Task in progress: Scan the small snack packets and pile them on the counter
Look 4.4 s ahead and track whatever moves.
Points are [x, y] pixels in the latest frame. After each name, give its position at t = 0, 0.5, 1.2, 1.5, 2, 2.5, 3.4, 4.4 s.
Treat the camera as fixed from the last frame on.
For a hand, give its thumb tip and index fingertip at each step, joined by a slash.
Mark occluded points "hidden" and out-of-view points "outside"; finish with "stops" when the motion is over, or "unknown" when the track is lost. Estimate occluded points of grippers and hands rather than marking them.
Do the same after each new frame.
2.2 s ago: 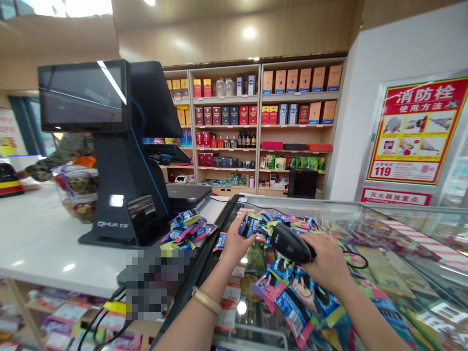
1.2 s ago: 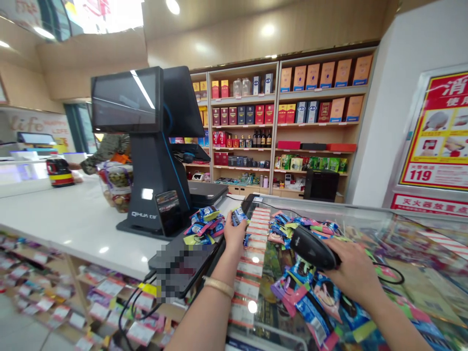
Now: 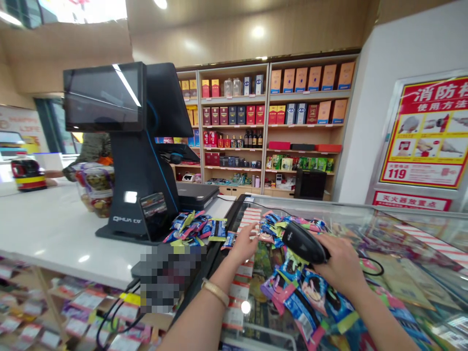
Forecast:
black handheld barcode scanner: [303, 243] [302, 243] [298, 248] [298, 251] [299, 250] [304, 244] [308, 238] [304, 243]
blue snack packet with green ends: hidden hidden [260, 240] [260, 239] [237, 216] hidden hidden hidden
left hand: [254, 238]/[259, 224] [259, 241]/[263, 243] [256, 225]/[253, 230] [256, 226]/[254, 228] [228, 212]/[226, 218] [223, 218]/[220, 210] [264, 242]/[267, 226] [262, 218]/[269, 222]
right hand: [316, 255]/[307, 239] [314, 255]/[306, 241] [312, 258]/[302, 247] [312, 261]/[301, 251] [314, 261]/[303, 248] [317, 255]/[307, 241] [320, 250]/[311, 235] [317, 255]/[308, 241]

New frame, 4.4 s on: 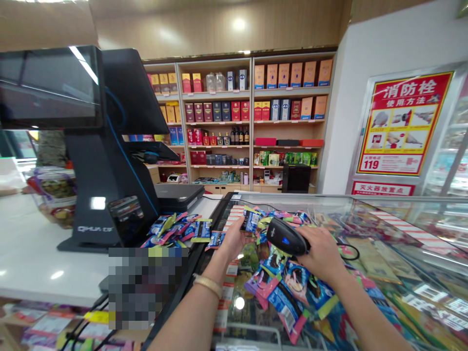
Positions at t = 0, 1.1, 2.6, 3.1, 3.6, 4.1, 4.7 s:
black handheld barcode scanner: [287, 237] [295, 228] [289, 234] [290, 235] [290, 234] [292, 231] [293, 231]
blue snack packet with green ends: hidden [263, 230] [255, 223] [255, 223] [204, 210] hidden hidden
blue snack packet with pink ends: [262, 285] [262, 285] [262, 285] [262, 285] [262, 285] [262, 285] [264, 275]
left hand: [246, 215]/[253, 219] [266, 236]/[262, 224] [249, 219]/[254, 219] [249, 218]/[256, 220] [206, 212]/[205, 206] [238, 225]/[239, 214] [259, 295]/[274, 267]
right hand: [299, 247]/[290, 235] [305, 240]/[299, 227] [299, 245]/[291, 229] [300, 244]/[291, 230] [299, 243]/[292, 229] [301, 242]/[295, 229] [302, 242]/[297, 230]

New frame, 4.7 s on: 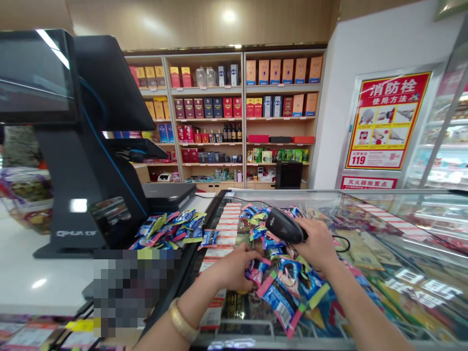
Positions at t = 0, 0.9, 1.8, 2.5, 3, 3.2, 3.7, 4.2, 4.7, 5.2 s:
black handheld barcode scanner: [285, 226] [279, 234] [279, 236] [282, 233] [289, 224] [288, 223] [287, 225] [287, 227] [278, 236] [280, 235]
blue snack packet with pink ends: [257, 271] [230, 224] [226, 219] [179, 217] hidden hidden hidden hidden hidden hidden
blue snack packet with pink ends and barcode: [282, 302] [282, 302] [282, 302] [282, 302] [282, 302] [282, 302] [272, 294] [235, 222] [235, 221] [211, 210]
left hand: [253, 291]/[267, 263] [238, 228]/[232, 223] [231, 222]/[228, 218] [196, 221]/[185, 208] [219, 221]/[215, 205] [262, 264]/[267, 244] [268, 318]/[270, 280] [242, 231]/[235, 211] [239, 230]/[233, 211] [214, 218]/[207, 204]
right hand: [294, 237]/[289, 225] [289, 242]/[282, 230] [282, 245]/[281, 233] [292, 243]/[284, 230] [296, 235]/[292, 222] [297, 234]/[292, 221] [296, 235]/[291, 223] [294, 236]/[289, 224] [282, 245]/[279, 233] [287, 245]/[283, 232]

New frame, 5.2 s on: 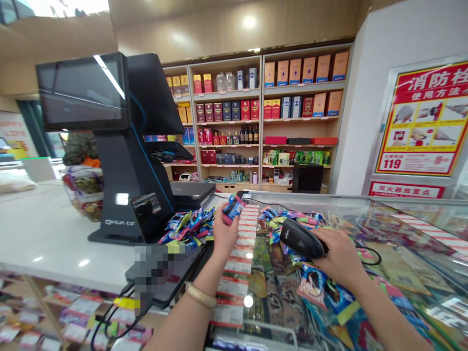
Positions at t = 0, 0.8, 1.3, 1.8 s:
black handheld barcode scanner: [302, 240] [322, 224] [319, 223] [316, 226]
blue and pink cookie snack packet: [312, 286] [312, 286] [315, 278] [264, 230]
left hand: [235, 217]/[228, 203] [238, 217]/[236, 203] [312, 318]/[326, 298] [269, 237]/[269, 219]
right hand: [310, 250]/[305, 236] [330, 236]/[326, 223] [328, 236]/[324, 222] [326, 238]/[320, 225]

